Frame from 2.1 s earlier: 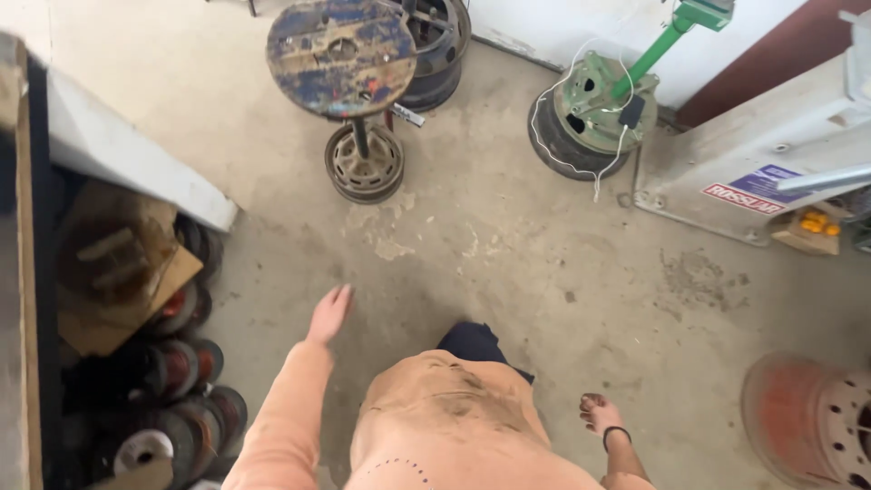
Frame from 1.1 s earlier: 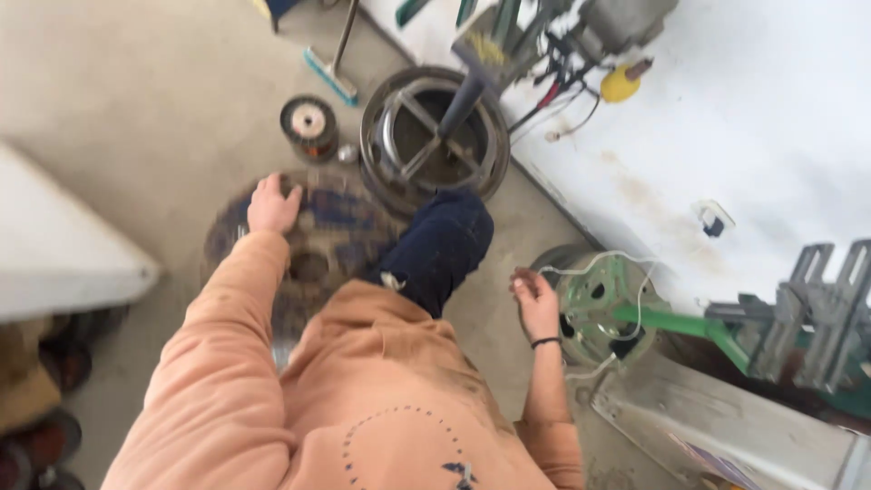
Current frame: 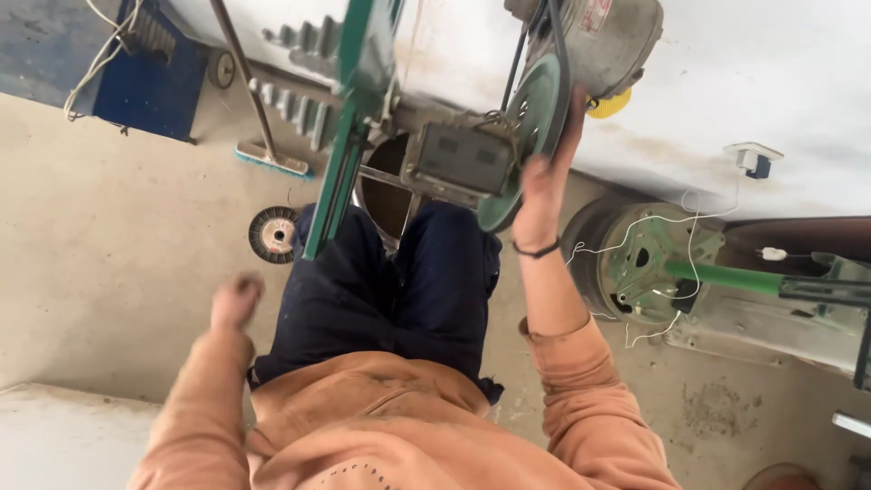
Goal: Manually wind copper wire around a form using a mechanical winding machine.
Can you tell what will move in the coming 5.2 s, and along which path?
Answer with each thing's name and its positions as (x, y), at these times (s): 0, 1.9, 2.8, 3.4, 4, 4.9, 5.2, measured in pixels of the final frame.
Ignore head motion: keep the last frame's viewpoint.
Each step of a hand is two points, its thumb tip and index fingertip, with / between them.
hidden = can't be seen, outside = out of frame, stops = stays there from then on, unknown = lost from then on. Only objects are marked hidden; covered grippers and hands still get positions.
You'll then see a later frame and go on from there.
green pulley wheel with crank handle: (533, 136) hidden (519, 187) (508, 216) stops
green winding arms with stepped metal coil forms: (340, 95) (340, 95) (383, 144) (350, 150) stops
thin copper wire: hidden hidden (194, 238) (379, 360) (408, 352) (328, 273) (332, 276)
left hand: (256, 283)/(259, 279) (206, 14)/(204, 30) (171, 270)/(180, 263) (324, 384)/(328, 381) (401, 359)/(397, 359) (279, 266)/(281, 264) (274, 259)/(284, 253)

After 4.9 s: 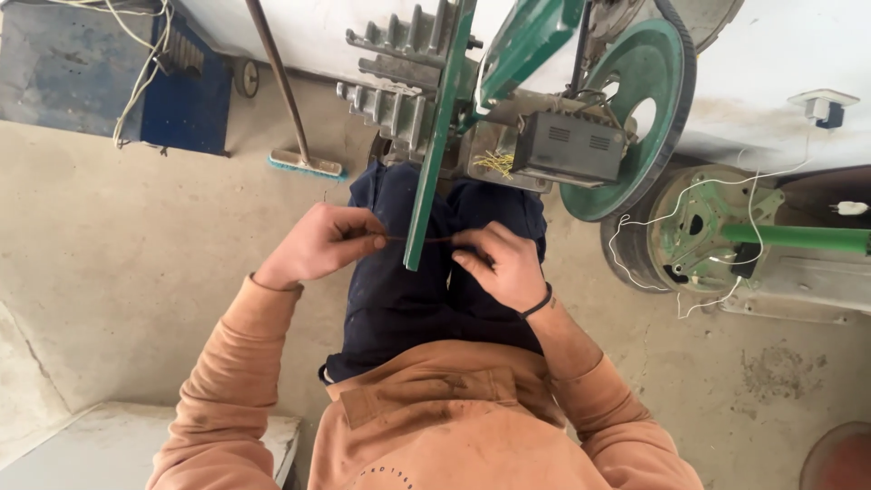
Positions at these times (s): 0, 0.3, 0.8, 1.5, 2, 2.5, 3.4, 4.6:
green winding arms with stepped metal coil forms: (438, 102) (438, 102) (438, 102) (438, 102) (438, 102) (438, 102) (454, 79) (461, 117)
thin copper wire: (427, 240) (431, 242) (391, 147) (398, 147) (398, 146) (364, 85) (381, 160) hidden
left hand: (379, 241)/(379, 238) (374, 233)/(381, 226) (384, 150)/(388, 149) (400, 138)/(404, 125) (393, 139)/(397, 132) (330, 76)/(330, 75) (374, 176)/(382, 182) (437, 246)/(427, 193)
right hand: (458, 252)/(462, 239) (466, 233)/(472, 213) (466, 196)/(456, 197) (461, 172)/(454, 177) (463, 162)/(456, 170) (471, 152)/(463, 160) (477, 137)/(472, 144) (528, 276)/(527, 227)

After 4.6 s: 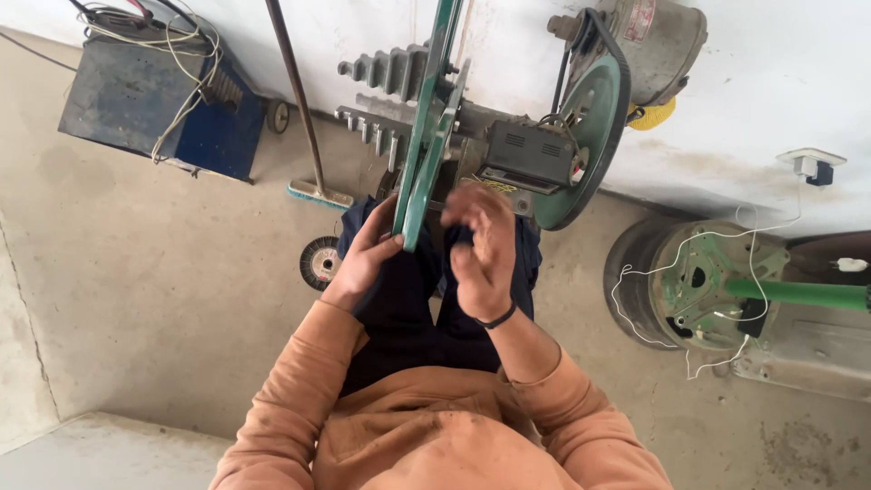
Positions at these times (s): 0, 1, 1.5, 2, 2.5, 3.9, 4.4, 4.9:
green winding arms with stepped metal coil forms: (422, 122) (403, 98) (399, 98) (373, 92) (374, 90) (403, 98) (416, 78) (452, 107)
left hand: (402, 238)/(399, 194) (378, 145)/(382, 137) (377, 146)/(376, 128) (375, 140)/(374, 119) (370, 142)/(376, 118) (380, 152)/(380, 125) (405, 200)/(377, 153) (421, 235)/(398, 154)
right hand: (454, 240)/(458, 201) (458, 153)/(441, 153) (459, 161)/(460, 152) (418, 170)/(431, 150) (418, 165)/(437, 145) (455, 161)/(443, 161) (488, 198)/(485, 193) (560, 188)/(566, 182)

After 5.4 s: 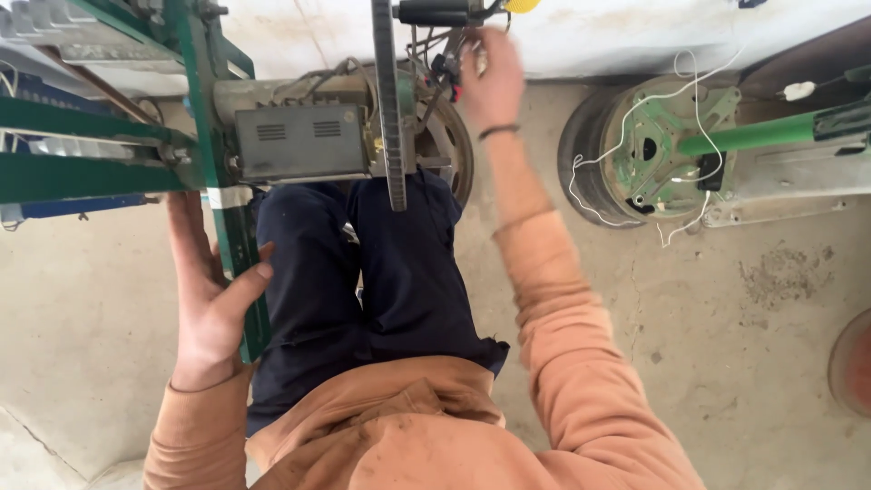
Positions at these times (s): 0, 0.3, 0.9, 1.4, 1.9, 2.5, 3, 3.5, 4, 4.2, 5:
green winding arms with stepped metal coil forms: (191, 122) (183, 126) (176, 132) (163, 125) (152, 128) (151, 136) (159, 119) (163, 132) (200, 155) (157, 165) (122, 97)
metal wrench: (480, 57) (491, 80) (511, 125) (313, 191) (297, 177) (294, 175) (287, 200) (278, 206) (503, 191) (508, 52) (490, 17)
left hand: (262, 275)/(171, 182) (273, 261)/(182, 182) (276, 251)/(192, 186) (265, 257)/(183, 183) (259, 263)/(177, 189) (257, 267)/(177, 191) (255, 253)/(177, 196) (256, 254)/(178, 192) (202, 280)/(136, 239) (230, 274)/(180, 237) (139, 306)/(94, 267)
right hand: (466, 49)/(467, 38) (477, 33)/(485, 12) (522, 147)/(513, 148) (330, 180)/(325, 200) (304, 154)/(302, 177) (299, 152)/(297, 175) (311, 208)/(296, 215) (303, 224)/(293, 237) (519, 185)/(511, 190) (533, 74)/(525, 73) (516, 29)/(535, 1)

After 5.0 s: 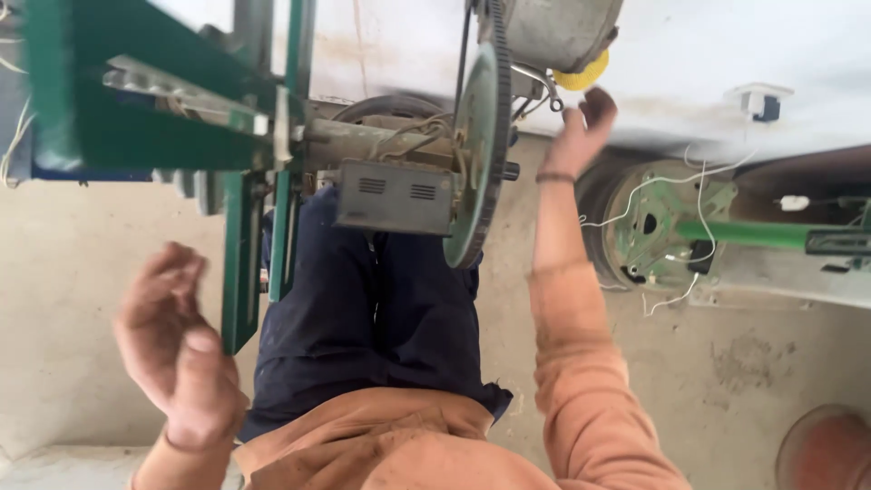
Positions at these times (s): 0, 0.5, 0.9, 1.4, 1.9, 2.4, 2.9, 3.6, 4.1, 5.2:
green pulley wheel with crank handle: (478, 152) (505, 147) (478, 158) (449, 165) (464, 168) (454, 172) (446, 179) (467, 173) (454, 182) (492, 149)
green winding arms with stepped metal coil forms: (238, 122) (279, 136) (230, 166) (145, 142) (162, 168) (141, 169) (136, 162) (199, 171) (148, 182) (236, 141)
thin copper wire: hidden (225, 196) (239, 205) (227, 168) (238, 148) (233, 119) (232, 108) (229, 132) (230, 128) (226, 112)
left hand: (210, 322)/(173, 277) (206, 210)/(217, 182) (230, 238)/(248, 252) (231, 247)/(249, 264) (232, 249)/(252, 267) (228, 248)/(248, 265) (230, 248)/(250, 267) (223, 246)/(243, 263) stops
right hand: (571, 106)/(593, 87) (531, 152)/(523, 138) (498, 190)/(513, 173) (557, 142)/(576, 137) (550, 197)/(563, 182) (546, 188)/(563, 167) (545, 150)/(564, 133) (528, 212)/(539, 183) (542, 196)/(565, 174) (544, 167)/(543, 147)

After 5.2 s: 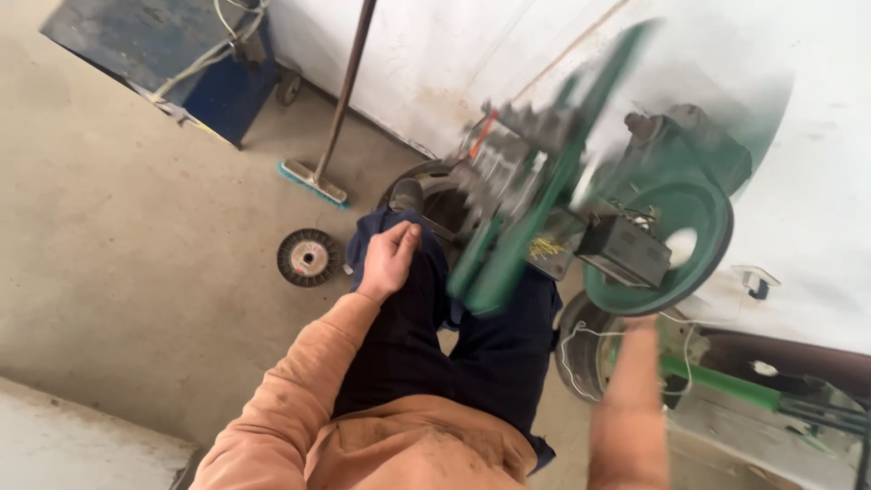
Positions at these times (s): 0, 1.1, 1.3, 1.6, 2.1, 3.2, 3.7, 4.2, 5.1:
right hand: (653, 269)/(655, 255) (675, 244)/(691, 233) (649, 302)/(667, 285) (627, 274)/(653, 259) (661, 289)/(676, 275) (624, 283)/(654, 266) (681, 270)/(691, 260) (677, 260)/(692, 251) (644, 262)/(660, 247)

